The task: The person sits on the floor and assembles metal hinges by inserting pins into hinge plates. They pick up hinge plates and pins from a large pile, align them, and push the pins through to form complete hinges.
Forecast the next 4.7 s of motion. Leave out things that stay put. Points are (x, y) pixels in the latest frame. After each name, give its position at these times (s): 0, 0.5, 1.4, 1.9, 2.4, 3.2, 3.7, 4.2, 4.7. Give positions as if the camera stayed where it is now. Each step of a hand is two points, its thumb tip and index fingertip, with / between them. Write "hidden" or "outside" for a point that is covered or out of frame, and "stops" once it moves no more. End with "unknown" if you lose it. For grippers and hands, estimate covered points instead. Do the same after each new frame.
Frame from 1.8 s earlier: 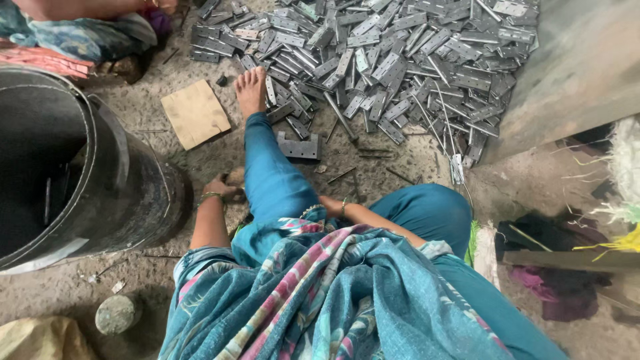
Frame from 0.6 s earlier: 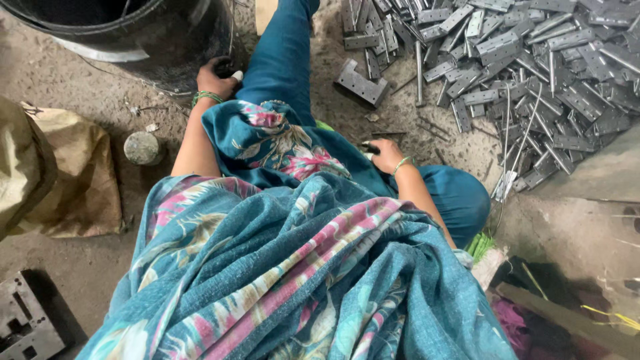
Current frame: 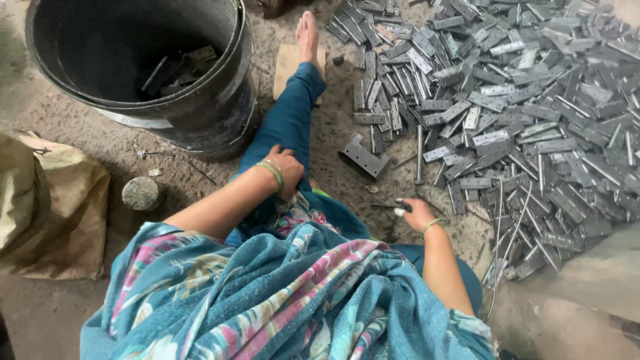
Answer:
left hand: (285, 200)/(295, 181) (295, 192)/(301, 173) (329, 154)/(335, 145) (365, 176)/(378, 166) (349, 187)/(366, 170) (359, 182)/(377, 170) (364, 175)/(378, 160) (357, 153)/(363, 136) (369, 139)/(377, 122)
right hand: (397, 210)/(400, 198) (391, 205)/(393, 193) (402, 212)/(405, 203) (446, 228)/(450, 215) (409, 217)/(412, 206) (417, 218)/(421, 206) (422, 216)/(425, 206) (419, 219)/(424, 209) (415, 220)/(420, 212)

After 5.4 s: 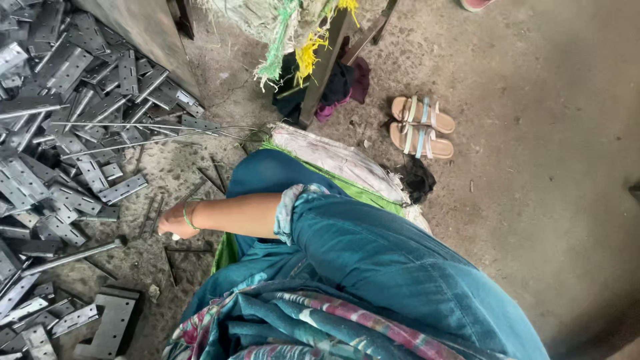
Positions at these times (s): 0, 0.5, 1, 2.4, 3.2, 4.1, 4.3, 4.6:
steel butt hinge: (123, 189) (123, 189) (123, 189) (142, 256) (122, 318) outside outside outside
thin steel hinge pin: (188, 250) (188, 250) (188, 250) (188, 250) (188, 250) (188, 250) (188, 250) (200, 239)
left hand: (141, 305)/(116, 307) (144, 344)/(114, 338) (137, 350)/(101, 343) (122, 324)/(89, 335) outside outside outside outside
right hand: (183, 233)/(169, 231) (192, 215)/(179, 217) (148, 177)/(131, 167) (156, 251)/(164, 251) (140, 271)/(132, 270) (212, 221)/(212, 222) (199, 222)/(193, 226) (194, 238)/(186, 243)

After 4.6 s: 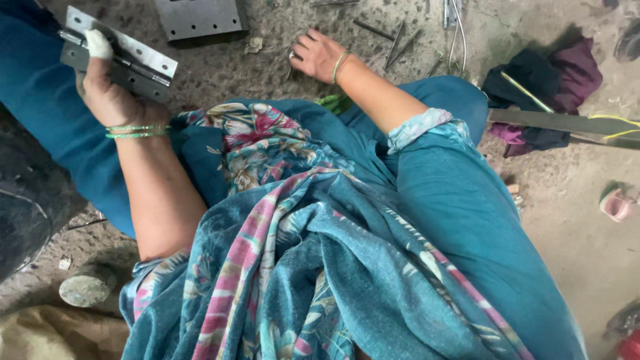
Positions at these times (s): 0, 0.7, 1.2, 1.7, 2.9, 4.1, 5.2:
steel butt hinge: (118, 57) (114, 59) (112, 60) (122, 57) (116, 58) (123, 63) (134, 65)
right hand: (304, 65)/(295, 59) (407, 22)/(411, 7) (387, 27)/(390, 16) (354, 8)/outside unknown

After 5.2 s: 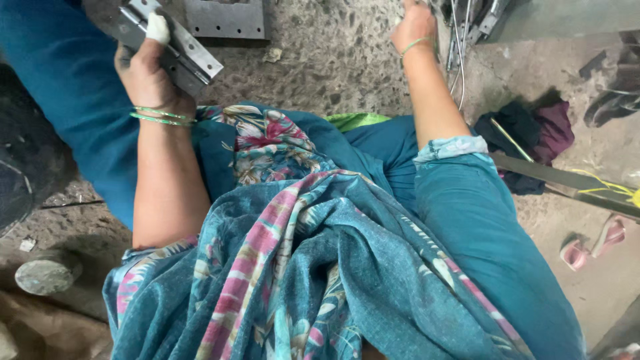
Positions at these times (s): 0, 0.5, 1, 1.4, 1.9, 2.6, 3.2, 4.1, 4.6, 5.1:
U-shaped steel block with holes: (227, 18) (227, 18) (227, 18) (227, 18) (227, 18) (227, 18) (220, 17) (343, 60) stops
steel butt hinge: (169, 48) (174, 51) (158, 44) (158, 49) (162, 42) (149, 36) (158, 39) (176, 40) (184, 43) (221, 57)
steel butt hinge: hidden hidden hidden hidden hidden hidden hidden hidden outside (332, 46)
left hand: (158, 21)/(151, 12) (169, 32)/(162, 24) (158, 27)/(151, 14) (156, 31)/(149, 18) (155, 19)/(146, 13) (139, 12)/(131, 6) (149, 16)/(138, 11) (161, 14)/(164, 10) (176, 19)/(177, 13) (210, 41)/(225, 29)
right hand: (403, 27)/(402, 7) outside outside outside (375, 0)/outside (432, 28)/(431, 13) (258, 37)/(244, 1) outside outside (340, 65)/(349, 44)

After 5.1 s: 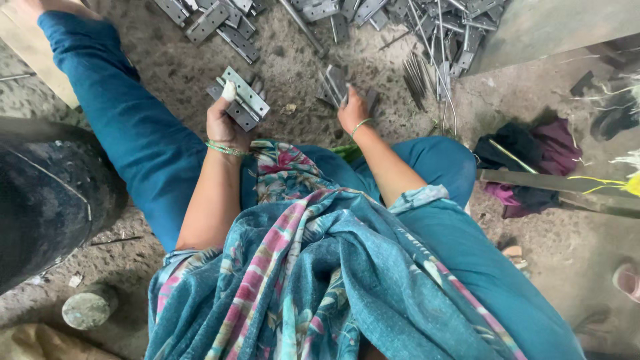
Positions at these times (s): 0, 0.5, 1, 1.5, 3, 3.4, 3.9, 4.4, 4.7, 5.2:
steel butt hinge: (239, 99) (254, 106) (255, 112) (249, 102) (232, 92) (223, 97) (226, 98) (236, 92) (239, 89) (255, 102)
steel butt hinge: (336, 84) (329, 77) (274, 97) (260, 92) (234, 89) (225, 95) (227, 96) (237, 89) (240, 88) (256, 100)
steel butt hinge: hidden hidden hidden hidden (417, 37) (339, 96) (333, 88) (338, 75) (331, 77) (331, 90)
left hand: (230, 87)/(243, 77) (251, 96)/(253, 89) (267, 103)/(259, 94) (248, 92)/(254, 81) (222, 86)/(232, 77) (211, 89)/(228, 78) (218, 89)/(228, 77) (236, 91)/(238, 75) (246, 90)/(244, 76) (263, 102)/(255, 87)
right hand: (345, 99)/(351, 81) (337, 93)/(340, 79) (295, 105)/(294, 100) (281, 110)/(280, 103) (423, 62)/(415, 44) (345, 101)/(340, 96) (342, 103)/(338, 98) (342, 101)/(340, 95) stops

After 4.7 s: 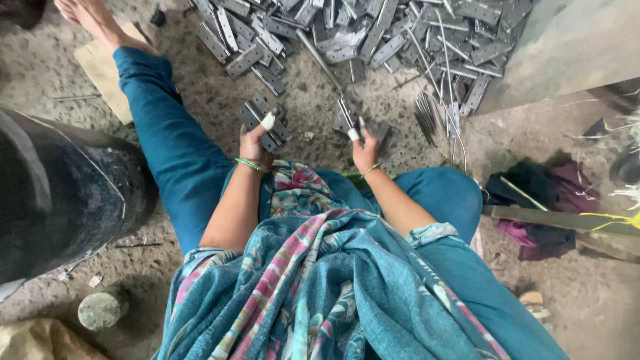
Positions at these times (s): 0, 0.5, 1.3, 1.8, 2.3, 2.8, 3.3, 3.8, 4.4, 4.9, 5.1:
steel butt hinge: (264, 122) (276, 133) (285, 131) (288, 131) (284, 127) (254, 135) (258, 139) (244, 138) (231, 135) (230, 140) (233, 141)
steel butt hinge: (265, 121) (277, 132) (287, 130) (290, 130) (288, 126) (257, 132) (258, 138) (245, 137) (232, 135) (231, 139) (234, 140)
steel butt hinge: (347, 116) (347, 127) (310, 137) (316, 131) (313, 134) (273, 127) (258, 138) (245, 137) (232, 135) (231, 139) (234, 140)
left hand: (270, 123)/(270, 111) (284, 134)/(278, 121) (301, 139)/(290, 128) (302, 142)/(294, 131) (297, 140)/(294, 124) (267, 136)/(262, 121) (252, 132)/(264, 116) (242, 128)/(243, 117) (228, 126)/(234, 118) (229, 132)/(233, 125) (232, 131)/(234, 124)
right hand: (354, 138)/(354, 134) (353, 134)/(352, 132) (323, 146)/(321, 136) (332, 136)/(327, 136) (331, 132)/(327, 126) outside (388, 105)/(371, 81) (420, 111)/(425, 89) (485, 76)/(499, 71) (479, 74)/(497, 62) (493, 74)/(506, 69)

